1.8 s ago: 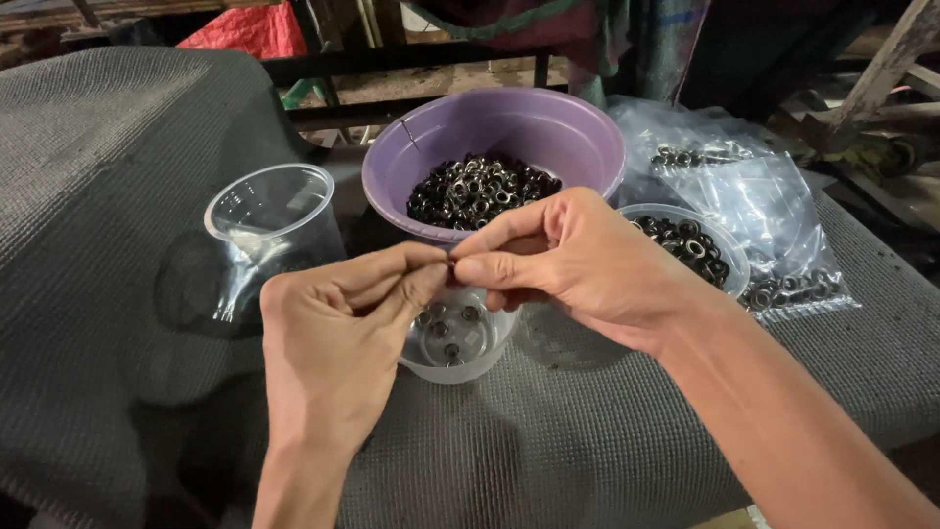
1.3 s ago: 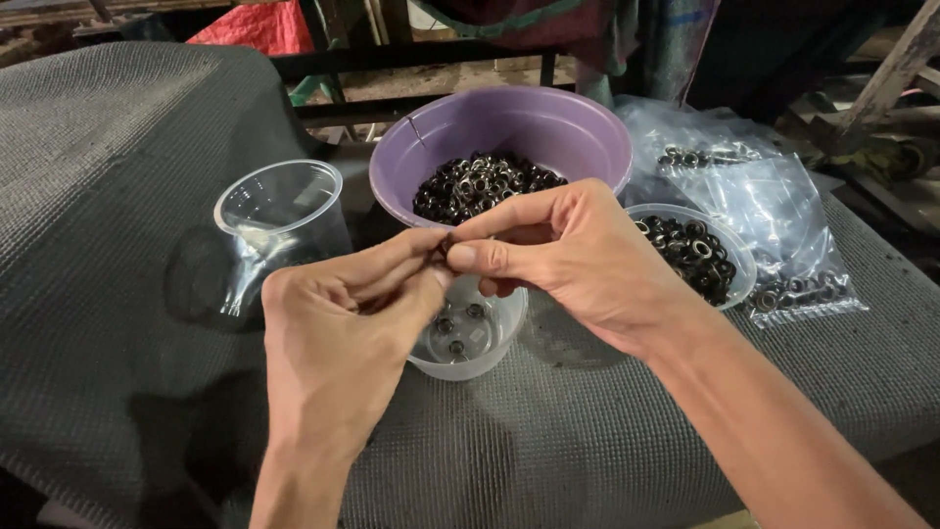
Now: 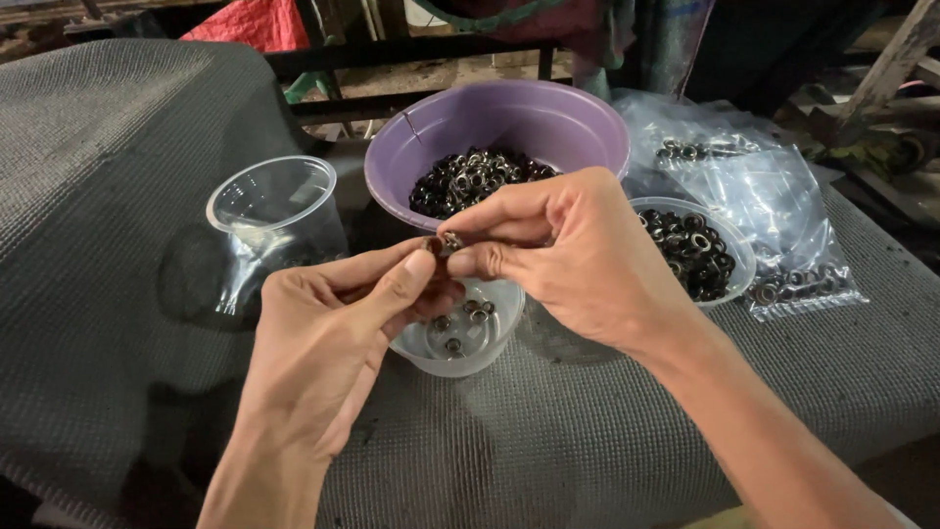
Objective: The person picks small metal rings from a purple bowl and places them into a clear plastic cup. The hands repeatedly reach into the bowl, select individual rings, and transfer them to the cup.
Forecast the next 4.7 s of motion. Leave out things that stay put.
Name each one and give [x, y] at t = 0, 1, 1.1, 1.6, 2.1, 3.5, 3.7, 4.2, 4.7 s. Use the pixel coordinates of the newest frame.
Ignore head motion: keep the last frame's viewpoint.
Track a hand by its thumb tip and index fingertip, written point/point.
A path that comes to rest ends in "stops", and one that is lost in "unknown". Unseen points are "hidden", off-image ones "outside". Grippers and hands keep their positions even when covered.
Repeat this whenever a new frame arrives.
small dark metal rings: [442, 245] [434, 245] [434, 242] [414, 240] [433, 239] [394, 215] [374, 195] [284, 179] hidden
left hand: [428, 263]/[444, 242] [418, 253]/[420, 234] [425, 260]/[429, 233] [412, 248]/[418, 239] [418, 240]/[427, 231] [393, 238]/[397, 206] [394, 210]/[385, 192] [280, 188]/[280, 176] [359, 156]/[350, 135]
right hand: [449, 264]/[430, 232] [432, 266]/[417, 243] [432, 264]/[420, 243] [445, 256]/[462, 230] [438, 276]/[433, 231] [396, 212]/[390, 230] [387, 190]/[378, 205] [446, 131]/[427, 140] [512, 166]/[510, 167]

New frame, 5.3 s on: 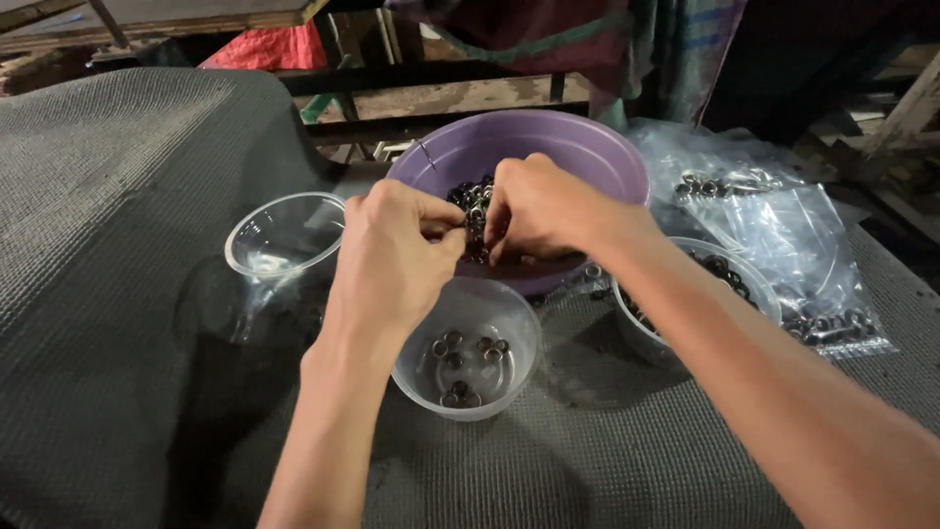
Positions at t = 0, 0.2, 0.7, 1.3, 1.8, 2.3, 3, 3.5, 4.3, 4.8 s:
bunch of small dark metal rings: hidden [482, 233] [511, 177] [520, 154] [516, 163] [496, 206] [498, 238] [488, 251] [484, 257] [484, 259]
left hand: [464, 237]/[451, 238] [476, 240]/[469, 214] [536, 218]/[489, 156] [518, 185]/[496, 150] [512, 189]/[486, 161] [502, 231]/[483, 201] [482, 261]/[467, 232] [479, 291]/[466, 262] [462, 282]/[458, 260] [468, 292]/[471, 276]
right hand: [481, 267]/[482, 251] [489, 238]/[485, 232] [512, 186]/[510, 170] [514, 163]/[509, 154] [511, 166]/[506, 162] [496, 221]/[487, 220] [505, 240]/[493, 229] [495, 255]/[484, 239] [478, 278]/[473, 264] [474, 284]/[472, 269]

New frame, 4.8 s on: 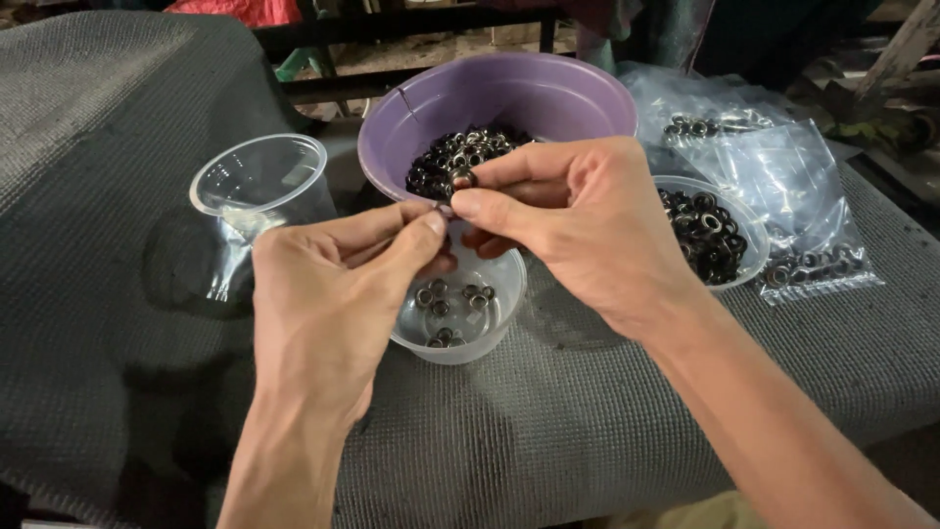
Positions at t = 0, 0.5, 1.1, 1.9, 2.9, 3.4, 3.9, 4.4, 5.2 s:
bunch of small dark metal rings: [463, 182] [497, 160] [504, 161] [503, 162] [447, 151] [421, 121] [418, 128] [452, 121] [459, 141]
small dark metal rings: [442, 210] [427, 211] [411, 211] hidden [218, 143] [241, 157] [261, 158] [380, 240] hidden
left hand: [447, 217]/[450, 203] [437, 230]/[430, 217] [394, 221]/[409, 202] [422, 224]/[414, 202] [259, 132]/[251, 112] [275, 154]/[284, 157] [256, 164]/[259, 125] [399, 240]/[406, 274] [294, 160]/[264, 155]
right hand: [453, 208]/[451, 194] [483, 180]/[484, 169] [492, 181]/[496, 170] [492, 184]/[492, 171] [438, 172]/[435, 166] [412, 140]/[412, 134] [409, 149]/[409, 142] [439, 139]/[442, 133] [450, 164]/[444, 158]

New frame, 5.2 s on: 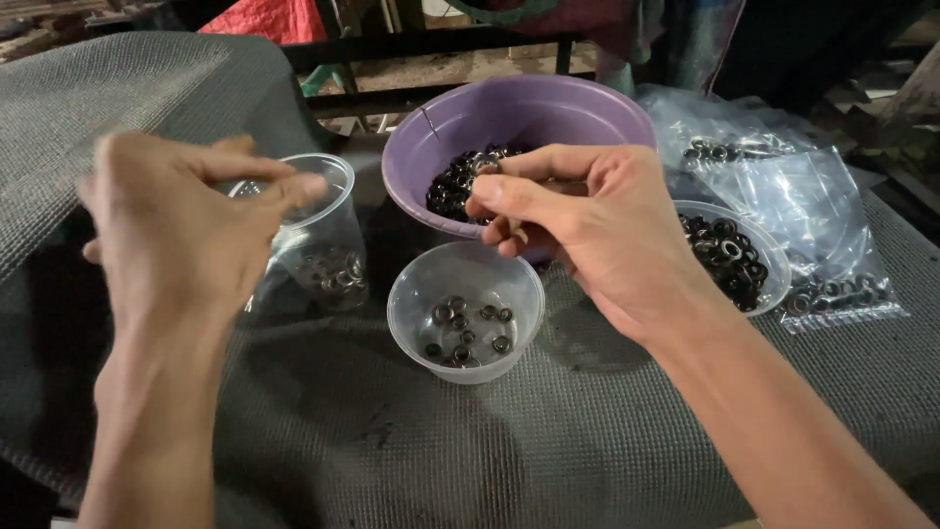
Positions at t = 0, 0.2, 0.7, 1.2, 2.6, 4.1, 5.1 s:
bunch of small dark metal rings: [486, 172] [478, 182] [470, 200] [488, 222] [463, 244] hidden hidden
left hand: [325, 185]/[297, 180] [319, 161]/[295, 137] [449, 183]/[443, 172] [478, 220]/[495, 220] [473, 266]/[455, 229] [467, 255]/[454, 219] [492, 163]/[507, 161]
right hand: [477, 194]/[471, 188] [468, 204]/[463, 203] [473, 229]/[474, 189] [474, 244]/[478, 210] [476, 251]/[465, 239] [488, 250]/[482, 260] [534, 174]/[527, 194]

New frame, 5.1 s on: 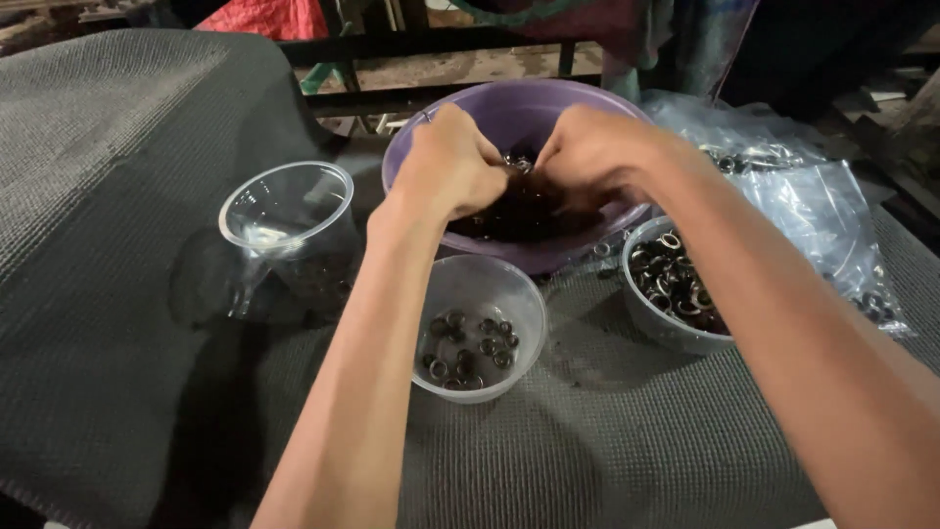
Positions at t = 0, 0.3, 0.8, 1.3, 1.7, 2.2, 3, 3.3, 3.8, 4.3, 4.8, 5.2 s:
bunch of small dark metal rings: hidden hidden hidden hidden hidden hidden [514, 183] [526, 146] [538, 120] [515, 135] [528, 138] [525, 137]
left hand: [496, 179]/[511, 176] [474, 188]/[448, 114] [519, 192]/[492, 186] [473, 190]/[502, 199] [466, 161]/[486, 152] [472, 215]/[485, 185] [466, 203]/[496, 185] [521, 157]/[526, 151] [519, 159]/[514, 145] [354, 143]/[345, 129] [509, 146]/[515, 148] [516, 153]/[512, 125]
right hand: [538, 191]/[530, 210] [564, 193]/[568, 191] [549, 193]/[559, 208] [526, 232]/[528, 225] [517, 208]/[524, 203] [559, 209]/[538, 202] [528, 192]/[524, 182] [528, 158]/[528, 141] [533, 131]/[531, 115] [517, 143]/[505, 135] [532, 145]/[523, 140] [524, 143]/[518, 136]

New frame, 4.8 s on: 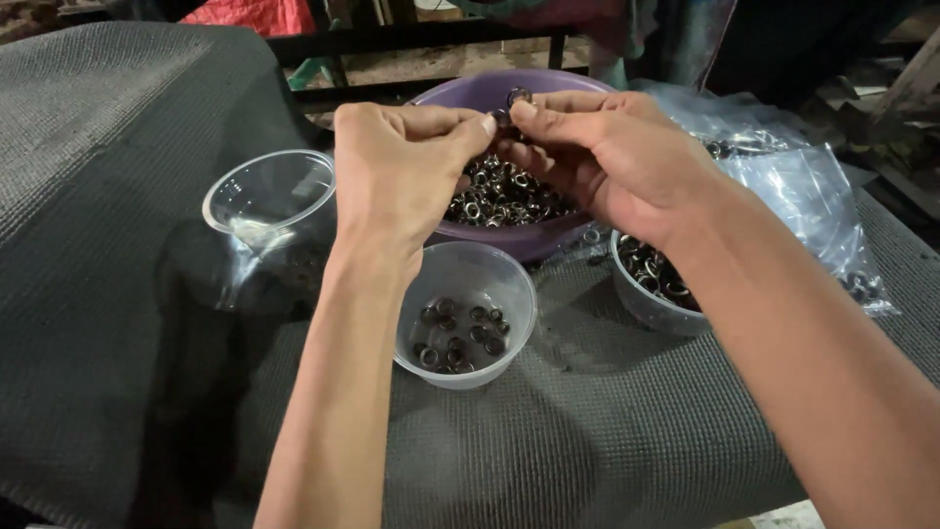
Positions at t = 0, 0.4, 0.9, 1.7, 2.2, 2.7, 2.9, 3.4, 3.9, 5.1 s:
bunch of small dark metal rings: [511, 112] [507, 111] [509, 110] [526, 104] [515, 111] [522, 118] [514, 131] [500, 144] [483, 133] [491, 156]
left hand: [491, 120]/[498, 122] [499, 127]/[494, 100] [525, 132]/[505, 130] [498, 133]/[495, 115] [499, 122]/[499, 111] [471, 255]/[461, 234] [476, 270]/[472, 251] [502, 145]/[493, 123] [493, 147]/[470, 114] [492, 161]/[493, 150]
right hand: [515, 119]/[506, 115] [507, 117]/[501, 110] [509, 120]/[506, 115] [521, 116]/[515, 104] [512, 123]/[509, 118] [516, 136]/[507, 129] [511, 147]/[502, 140] [497, 167]/[490, 148] [486, 146]/[482, 149] [482, 178]/[473, 156]

